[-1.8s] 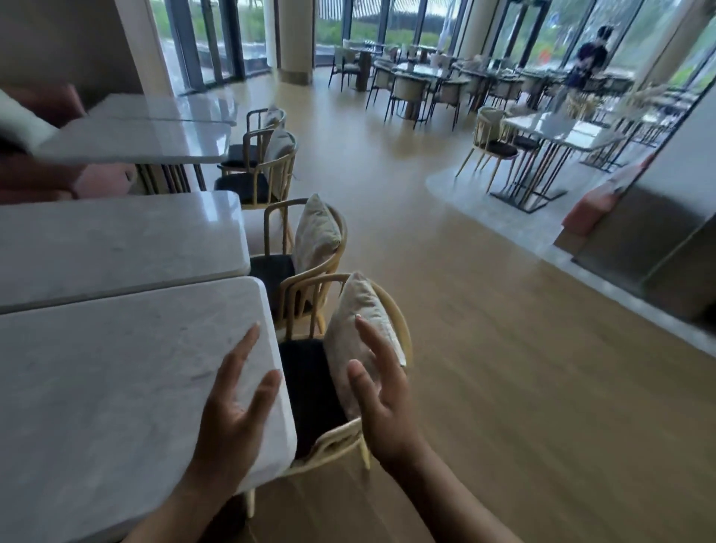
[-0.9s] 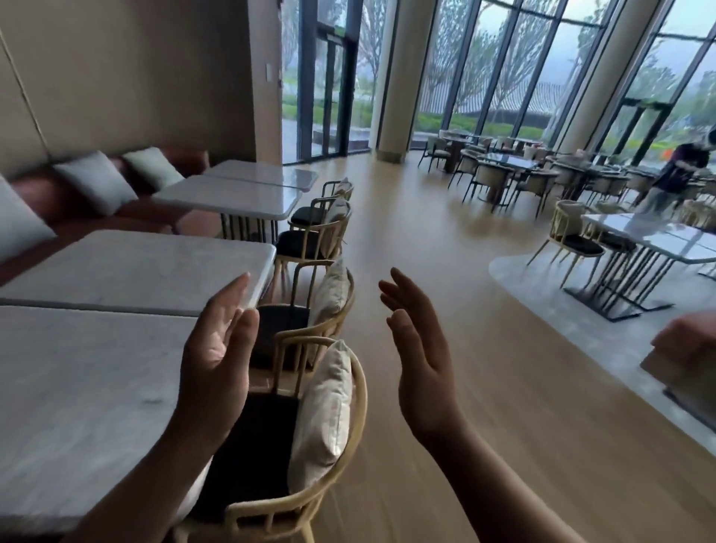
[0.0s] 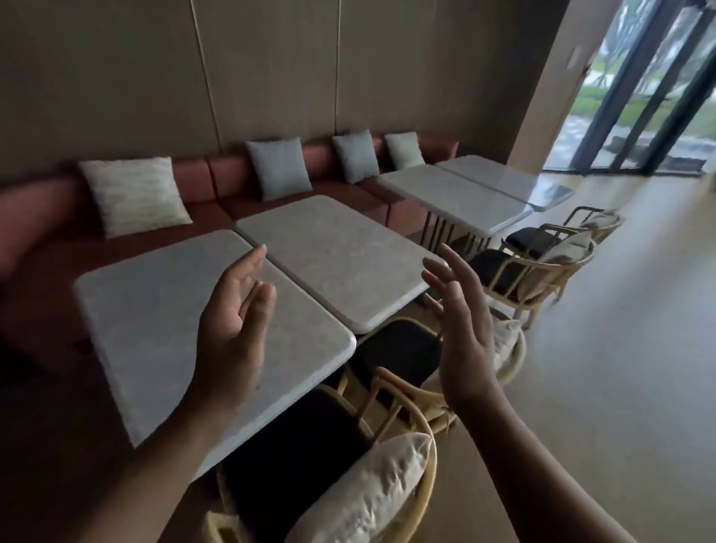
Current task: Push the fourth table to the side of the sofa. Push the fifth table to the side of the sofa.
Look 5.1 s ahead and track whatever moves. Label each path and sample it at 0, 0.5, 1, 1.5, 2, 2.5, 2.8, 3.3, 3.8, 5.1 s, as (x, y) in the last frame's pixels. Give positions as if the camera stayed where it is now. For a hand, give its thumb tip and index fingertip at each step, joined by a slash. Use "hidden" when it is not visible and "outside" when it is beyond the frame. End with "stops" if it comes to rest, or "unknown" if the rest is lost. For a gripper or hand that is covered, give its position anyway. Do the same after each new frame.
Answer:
grey marble-top table: (190, 330) (190, 330) (190, 330) (190, 330) (217, 328) (227, 326) (232, 324) (243, 318) (267, 302) hidden
left hand: (267, 282)/(266, 244) (352, 297)/(321, 271) (334, 274)/(305, 257) (330, 352)/(298, 331) (326, 377)/(298, 355) (324, 381)/(297, 356) (323, 379)/(297, 355) (319, 379)/(294, 352) (322, 361)/(291, 348) (633, 176)/(608, 162)
right hand: (445, 282)/(439, 246) (468, 241)/(440, 221) (403, 239)/(384, 228) (328, 352)/(313, 322) (323, 378)/(309, 347) (322, 380)/(310, 349) (321, 379)/(309, 347) (319, 376)/(306, 344) (327, 339)/(313, 329) (710, 161)/(682, 155)

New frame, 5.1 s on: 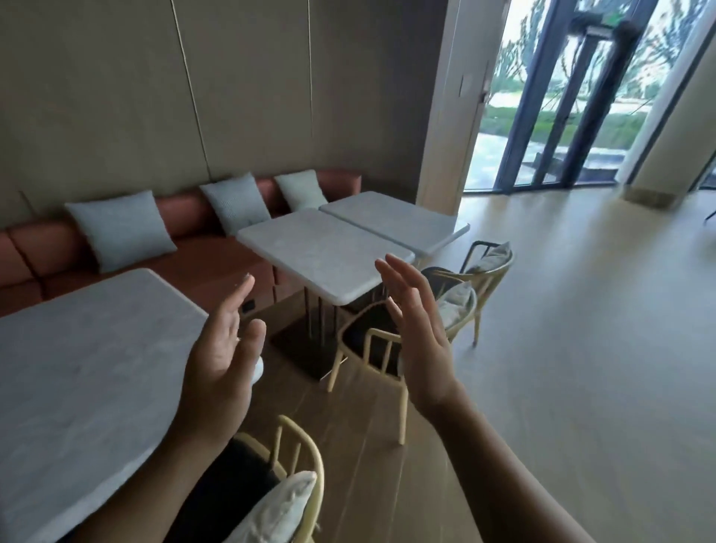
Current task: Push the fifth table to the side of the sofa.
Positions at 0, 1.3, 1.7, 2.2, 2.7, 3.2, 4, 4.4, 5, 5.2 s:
left hand: (257, 324)/(256, 277) (514, 172)/(502, 164) (521, 172)/(508, 168) (489, 181)/(476, 174) (463, 215)/(444, 211) (444, 248)/(427, 234) (442, 247)/(424, 235) (440, 247)/(423, 234) (440, 237)/(421, 234) (440, 211)/(425, 214)
right hand: (400, 282)/(384, 256) (568, 160)/(553, 157) (558, 150)/(540, 151) (511, 158)/(497, 159) (466, 207)/(452, 206) (451, 240)/(436, 233) (448, 241)/(435, 236) (446, 241)/(433, 235) (446, 230)/(434, 229) (450, 211)/(440, 208)

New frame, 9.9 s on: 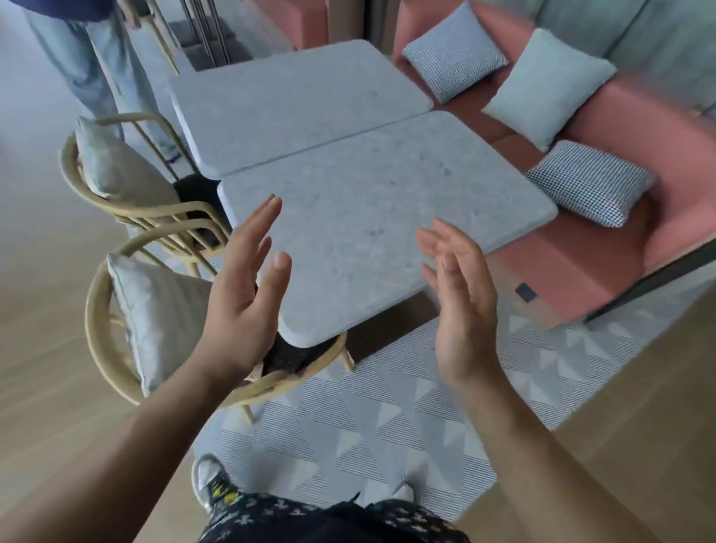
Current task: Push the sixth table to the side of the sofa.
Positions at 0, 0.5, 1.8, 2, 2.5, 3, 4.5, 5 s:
grey marble-top table: (380, 213) (380, 213) (380, 213) (380, 213) (380, 213) (366, 206) (309, 183) (289, 175)
left hand: (287, 246)/(281, 200) (76, 169)/(97, 136) (88, 89)/(111, 77) (138, 128)/(159, 124) (229, 185)/(235, 195) (236, 193)/(244, 198) (223, 193)/(232, 198) (220, 192)/(228, 198)
right hand: (444, 252)/(428, 220) (207, 201)/(234, 179) (81, 111)/(127, 120) (138, 141)/(167, 150) (245, 213)/(244, 229) (246, 215)/(247, 221) (232, 217)/(233, 225) (228, 220)/(231, 229)

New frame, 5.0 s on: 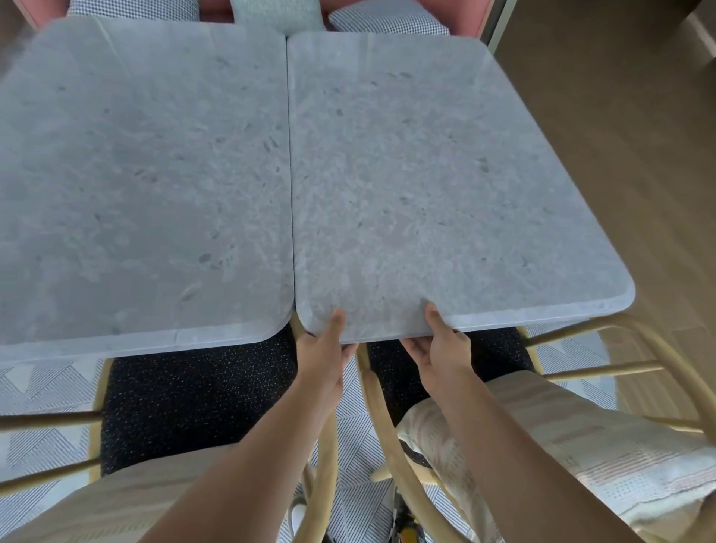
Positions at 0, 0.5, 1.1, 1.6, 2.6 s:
grey marble-top table: (427, 168) (428, 151) (433, 170) (444, 167) (563, 113)
left hand: (341, 311)/(336, 312) (309, 328)/(284, 294) (402, 342)/(394, 269) (402, 332)/(396, 269) (437, 210)/(389, 167)
right hand: (423, 305)/(426, 312) (388, 329)/(404, 299) (396, 325)/(406, 262) (393, 321)/(403, 261) (715, 197)/(657, 163)

